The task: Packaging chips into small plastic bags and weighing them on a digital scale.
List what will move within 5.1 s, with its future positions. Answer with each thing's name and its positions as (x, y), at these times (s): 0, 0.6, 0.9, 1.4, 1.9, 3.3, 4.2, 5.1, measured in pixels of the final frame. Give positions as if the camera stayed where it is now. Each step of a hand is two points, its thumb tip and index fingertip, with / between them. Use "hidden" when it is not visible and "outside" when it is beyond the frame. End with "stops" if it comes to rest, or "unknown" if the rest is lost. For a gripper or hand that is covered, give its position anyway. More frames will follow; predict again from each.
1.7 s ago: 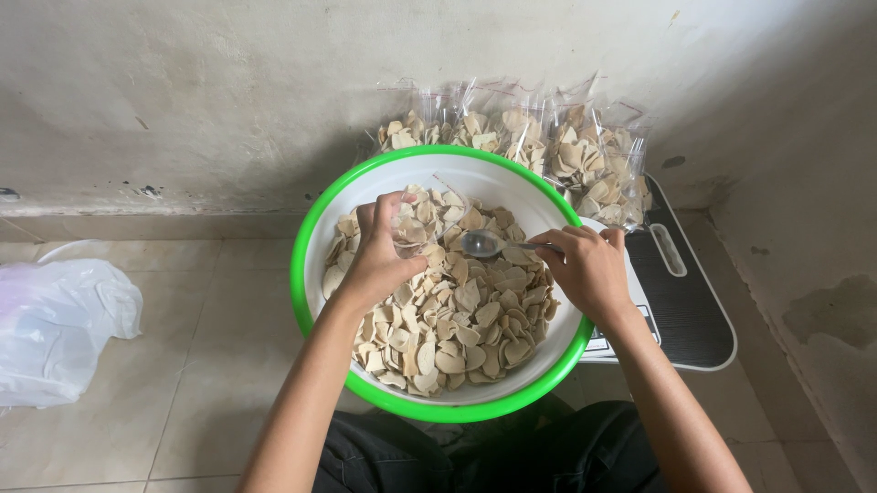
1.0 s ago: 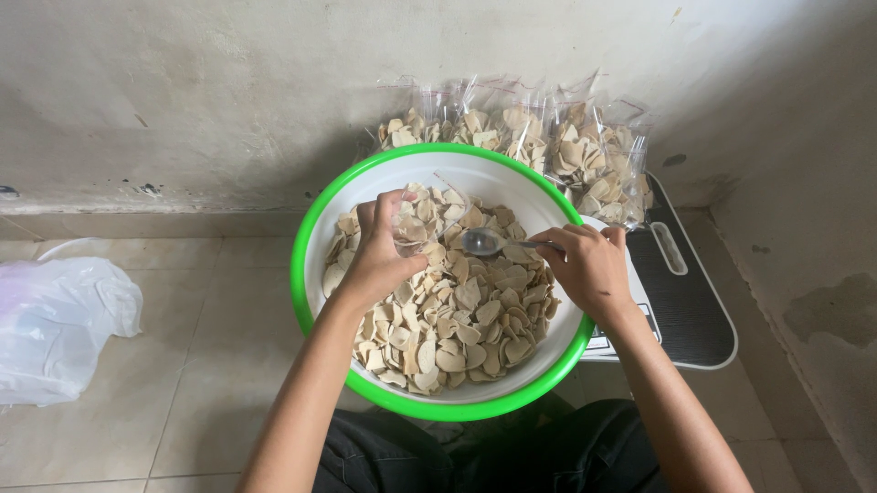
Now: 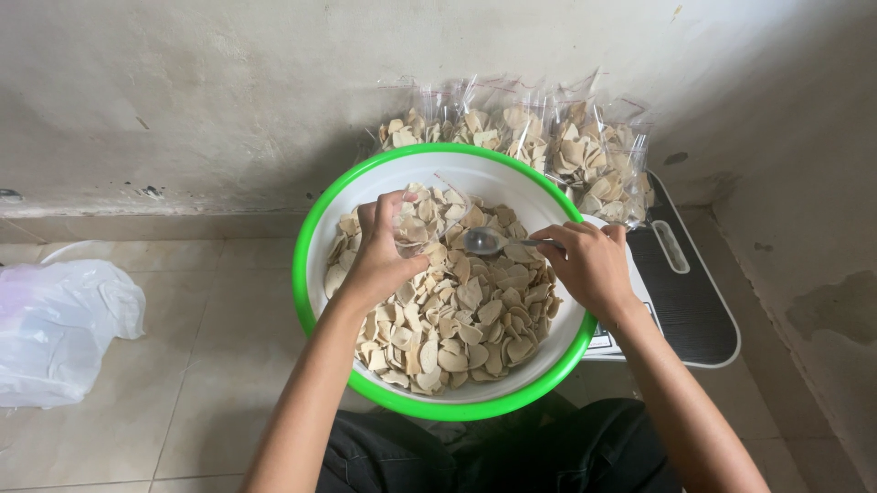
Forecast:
metal spoon: (502, 241) (490, 208) (489, 208) (489, 210) (490, 210) (484, 231) (465, 219) (470, 218)
right hand: (538, 247)/(538, 240) (523, 213)/(516, 216) (519, 219)/(508, 216) (520, 224)/(510, 219) (519, 224)/(512, 222) (508, 240)/(506, 243) (502, 232)/(493, 221) (506, 230)/(494, 219)

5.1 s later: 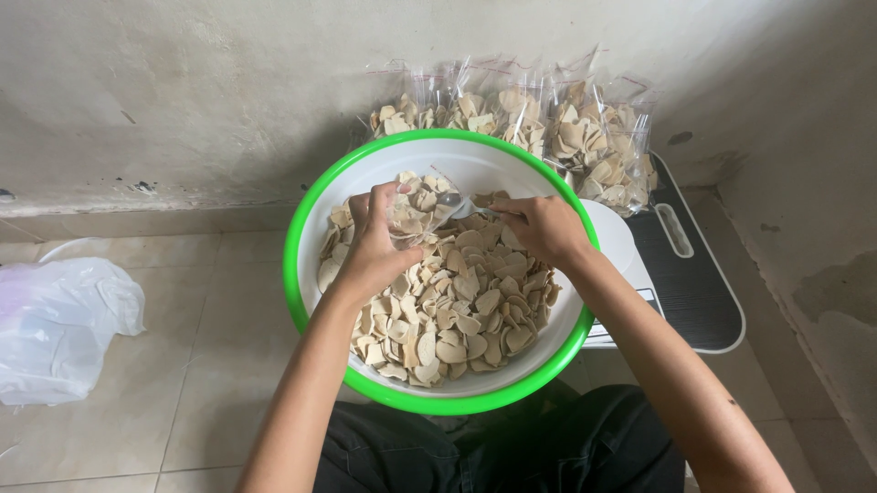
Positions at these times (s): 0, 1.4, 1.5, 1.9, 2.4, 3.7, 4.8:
metal spoon: (467, 207) (459, 215) (461, 215) (450, 242) (448, 249) (450, 234) (452, 232)
right hand: (504, 218)/(492, 207) (495, 218)/(480, 211) (494, 215)/(475, 209) (484, 238)/(459, 235) (485, 245)/(465, 244) (495, 234)/(473, 229) (497, 232)/(477, 227)

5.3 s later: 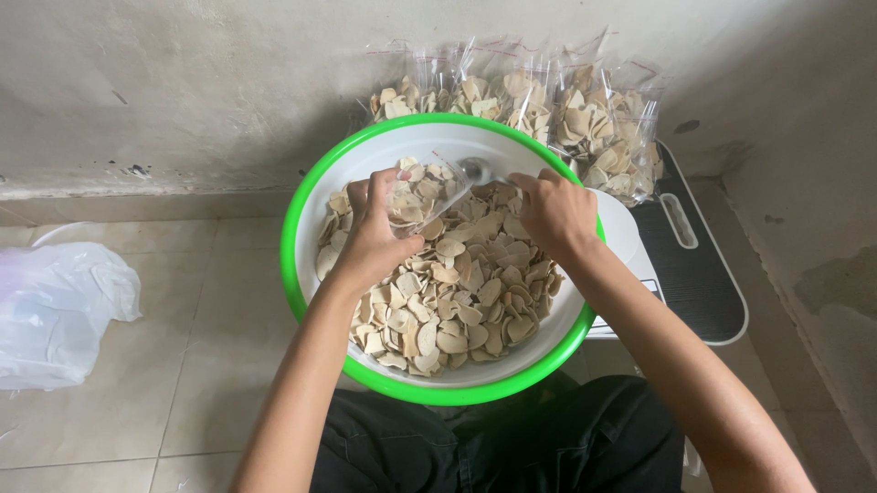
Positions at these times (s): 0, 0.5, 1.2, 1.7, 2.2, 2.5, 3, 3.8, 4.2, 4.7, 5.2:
metal spoon: (488, 175) (489, 189) (488, 188) (488, 188) (489, 182) (489, 187) (470, 225) (470, 217) (465, 215) (509, 132) (492, 119)
right hand: (527, 190)/(509, 182) (529, 196)/(509, 197) (530, 199)/(507, 190) (532, 198)/(508, 192) (531, 194)/(510, 190) (529, 201)/(504, 202) (512, 224)/(488, 220) (509, 224)/(486, 217) (508, 221)/(487, 214) (548, 163)/(529, 141) (554, 148)/(531, 133)

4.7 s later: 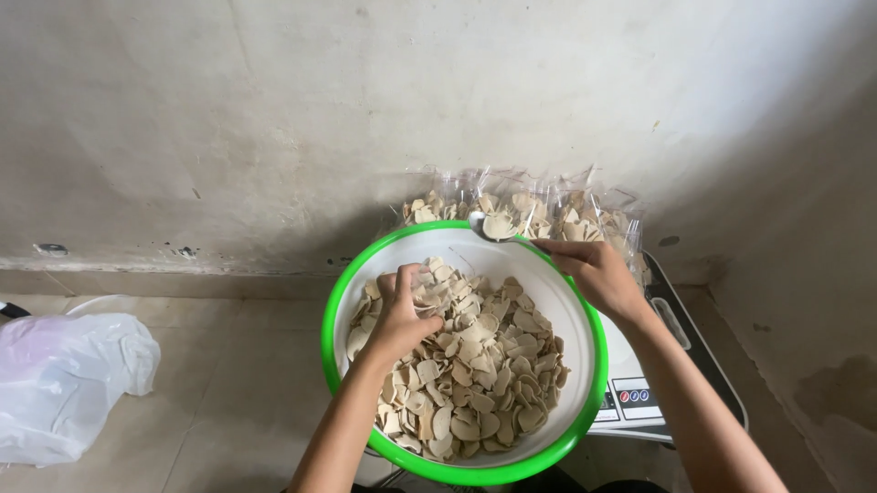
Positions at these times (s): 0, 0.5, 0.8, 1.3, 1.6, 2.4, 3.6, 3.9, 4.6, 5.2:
metal spoon: (517, 237) (504, 227) (496, 317) (485, 367) (489, 354) (488, 253) (463, 318) (467, 325) (479, 402) (494, 385)
left hand: (434, 320)/(425, 269) (441, 319)/(426, 268) (442, 317)/(422, 266) (437, 314)/(420, 262) (434, 314)/(420, 262) (438, 316)/(426, 263) (454, 311)/(431, 259) (452, 309)/(429, 259) (448, 314)/(429, 264) (449, 315)/(429, 267)
right hand: (549, 263)/(533, 244) (554, 252)/(535, 239) (543, 321)/(521, 317) (531, 358)/(503, 360) (529, 340)/(503, 343) (540, 252)/(518, 247) (504, 320)/(485, 319) (509, 330)/(485, 327) (523, 383)/(492, 390) (547, 369)/(522, 374)

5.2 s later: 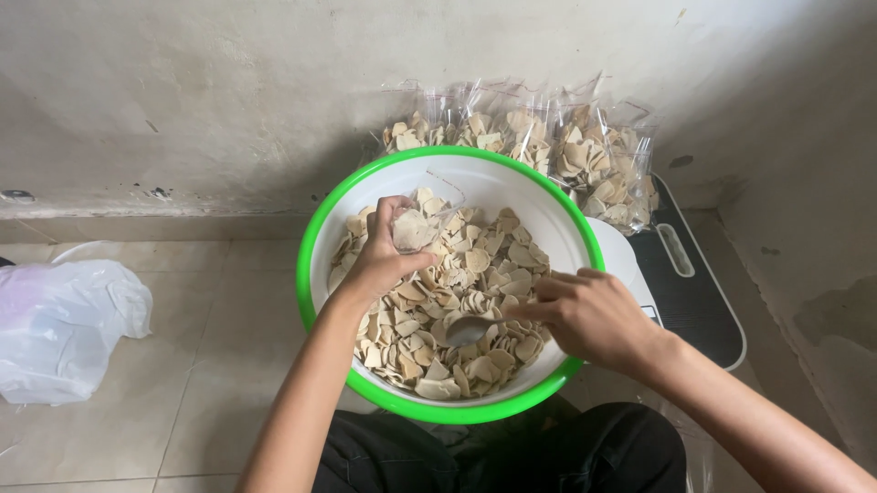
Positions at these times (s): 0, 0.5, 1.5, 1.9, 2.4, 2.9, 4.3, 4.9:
metal spoon: (485, 326) (504, 313) (492, 261) (497, 186) (466, 179) (488, 263) (474, 271) (474, 271)
small clear plastic bag of chips: (417, 226) (419, 228) (427, 231) (429, 230) (431, 225) (431, 222) (451, 187) (445, 190)
left hand: (434, 255)/(410, 202) (435, 259)/(414, 205) (441, 263)/(424, 205) (440, 265)/(430, 204) (440, 267)/(428, 202) (443, 260)/(430, 204) (464, 214)/(450, 180) (463, 206)/(450, 182)
right hand: (542, 308)/(514, 314) (546, 309)/(519, 308) (547, 248)/(511, 249) (564, 179)/(535, 172) (520, 180)/(504, 159) (528, 266)/(513, 257) (448, 229)/(458, 187) (452, 218)/(462, 181)

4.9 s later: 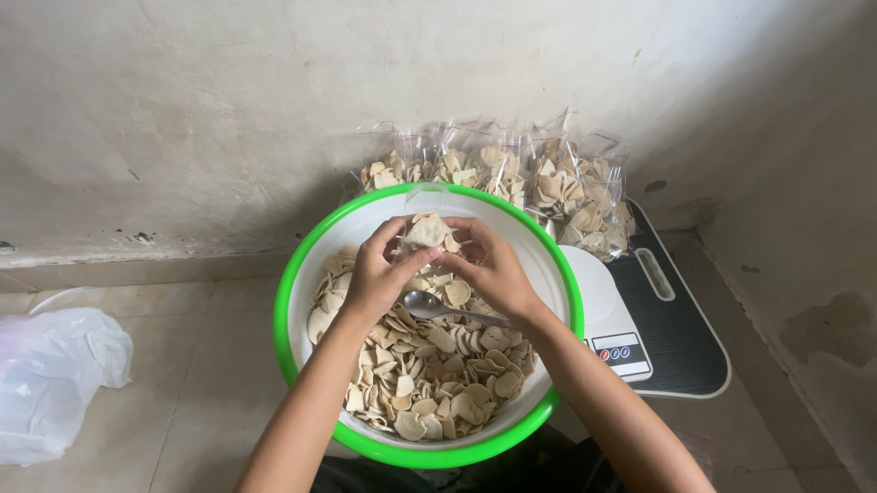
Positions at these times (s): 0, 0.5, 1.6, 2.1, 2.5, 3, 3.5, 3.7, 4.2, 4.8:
small clear plastic bag of chips: (426, 233) (412, 233) (425, 249) (429, 259) (426, 260) (425, 251) (438, 273) (460, 279) (472, 304) (418, 345)
left hand: (443, 250)/(430, 225) (435, 247)/(424, 215) (441, 280)/(425, 254) (437, 285)/(426, 265) (436, 286)/(429, 261) (428, 294)/(426, 262) (444, 304)/(443, 265) (464, 306)/(455, 264) (478, 338)/(464, 293) (435, 378)/(406, 334)
right hand: (434, 261)/(443, 222) (424, 260)/(432, 222) (460, 233)/(460, 219) (436, 266)/(449, 253) (436, 267)/(439, 249) (428, 264)/(434, 252) (453, 250)/(458, 248) (498, 241)/(493, 234) (519, 297)/(518, 272) (612, 403)/(619, 381)

